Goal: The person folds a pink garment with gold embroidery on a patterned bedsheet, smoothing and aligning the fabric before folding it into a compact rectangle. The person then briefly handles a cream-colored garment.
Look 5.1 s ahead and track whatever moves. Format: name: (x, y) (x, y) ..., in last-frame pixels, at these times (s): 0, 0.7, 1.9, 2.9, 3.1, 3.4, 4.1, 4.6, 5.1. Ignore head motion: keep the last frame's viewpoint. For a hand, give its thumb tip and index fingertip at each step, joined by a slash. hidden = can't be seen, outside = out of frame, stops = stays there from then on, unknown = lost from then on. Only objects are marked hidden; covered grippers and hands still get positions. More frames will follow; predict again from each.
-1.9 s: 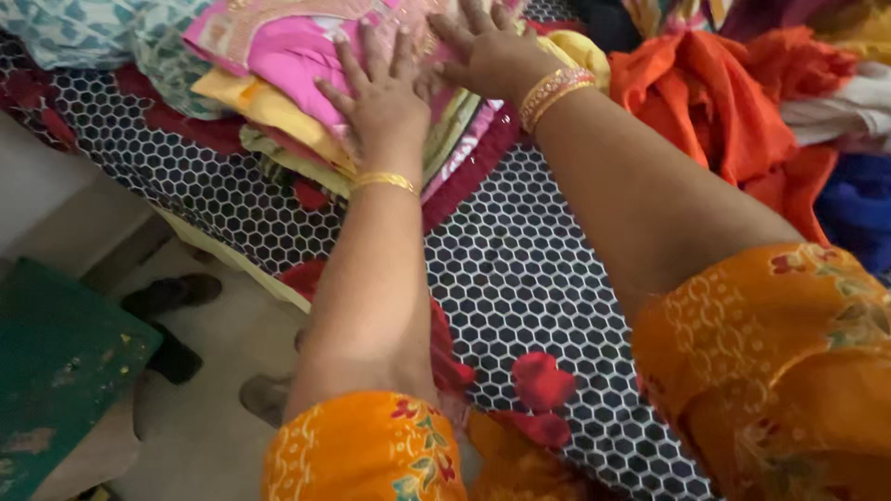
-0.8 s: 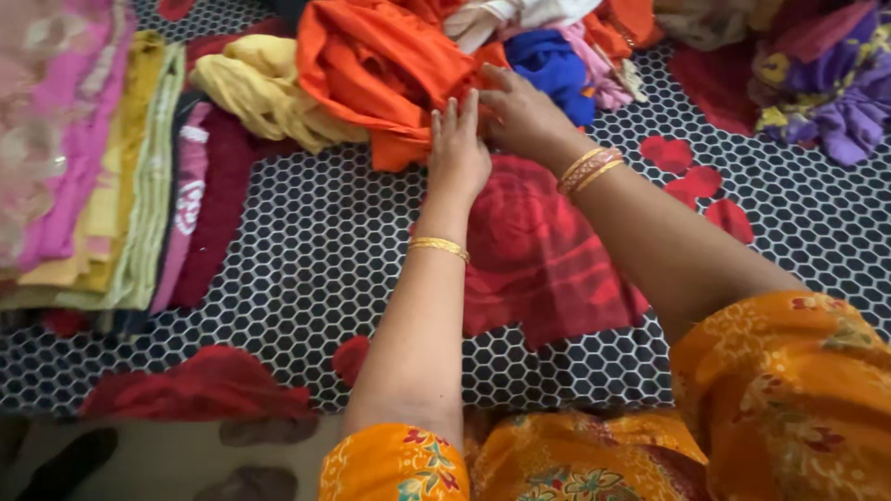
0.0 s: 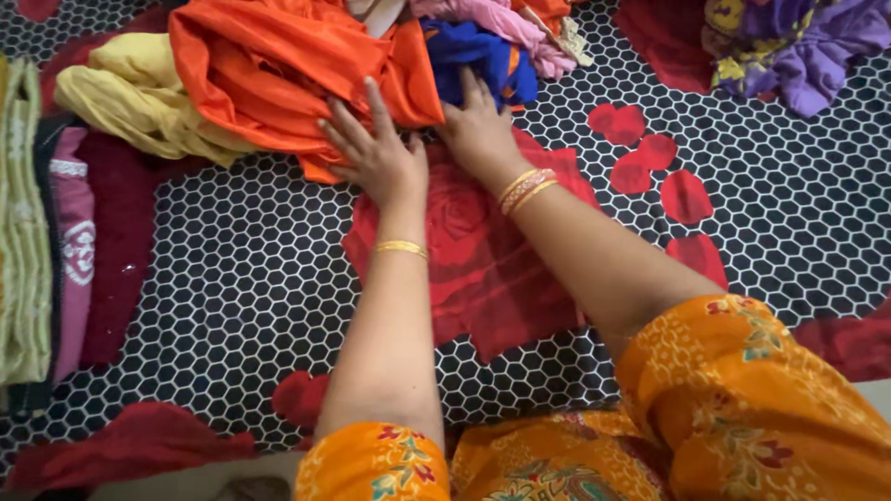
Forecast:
cream garment with pink trim: hidden hidden hidden hidden hidden hidden hidden outside (592, 18)
white knit garment: (379, 11) outside outside outside (312, 2) stops
plain orange garment: (299, 77) (298, 41) (261, 57) (232, 94) (184, 109) stops
orange garment with gold trim: (550, 11) outside (435, 28) (381, 89) (379, 102) (394, 105) (361, 145) stops
blue garment: (476, 58) (449, 104) stops
off-white floral garment: outside outside outside outside outside outside outside (649, 22) (591, 137)
left hand: (415, 134)/(366, 77) (453, 125)/(407, 66) (430, 119)/(399, 89) (450, 136)/(431, 104) (446, 132)/(426, 100) (441, 112)/(418, 79) (438, 92)/(409, 50) (441, 140)/(420, 100) (442, 189)/(406, 157)
right hand: (438, 133)/(440, 103) outside outside (413, 89)/(386, 2) (411, 49)/outside (395, 22)/outside outside (560, 23)/outside outside

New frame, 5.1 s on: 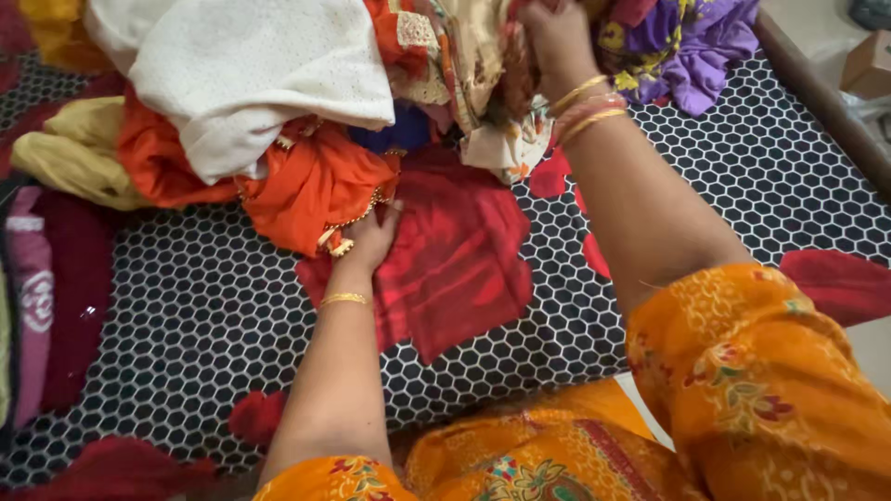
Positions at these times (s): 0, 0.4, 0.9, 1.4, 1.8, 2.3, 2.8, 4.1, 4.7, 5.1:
cream garment with pink trim: (487, 56) (503, 191) (532, 257) (462, 242) (484, 224) (477, 246) (490, 275) (456, 222) (454, 217) (481, 207)
left hand: (398, 205)/(365, 184) (412, 237)/(429, 213) (450, 286)/(461, 249) (470, 275)/(468, 240) (438, 279)/(448, 247) (449, 281)/(466, 250) (474, 290)/(477, 260) (548, 285)/(503, 246) (473, 279)/(471, 264) (251, 274)/(248, 251)
right hand: (510, 21)/(514, 12) (467, 337)/(467, 317) (618, 230)/(615, 224) (600, 206)/(639, 158) (588, 252)/(583, 228) (569, 268)/(581, 202) (606, 292)/(615, 217) (578, 234)/(558, 228) (635, 133)/(587, 120) (797, 63)/(729, 37)

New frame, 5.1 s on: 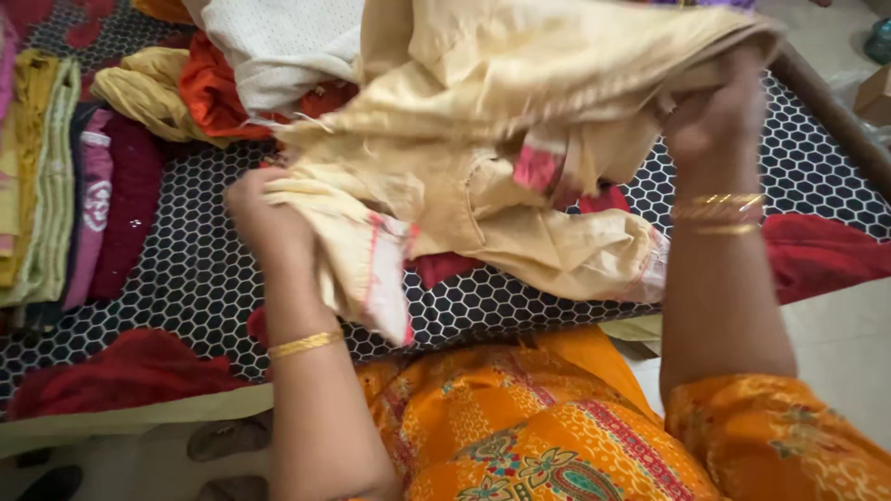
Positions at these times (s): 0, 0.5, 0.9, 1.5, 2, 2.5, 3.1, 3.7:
cream garment with pink trim: (480, 146) (509, 162) (497, 153) (455, 172) (450, 180) (446, 185) (449, 192) (436, 188)
left hand: (278, 188)/(278, 166) (466, 196)/(445, 148) (263, 152)/(253, 131) (502, 228)/(502, 192) (473, 222)/(475, 199) (490, 205)/(489, 197) (362, 199)/(342, 171) (485, 198)/(469, 179)
right hand: (758, 35)/(707, 16) (713, 101)/(693, 93) (790, 94)/(804, 57) (650, 111)/(646, 107) (678, 151)/(660, 145) (531, 208)/(529, 180) (627, 172)/(656, 170) (469, 197)/(461, 163)

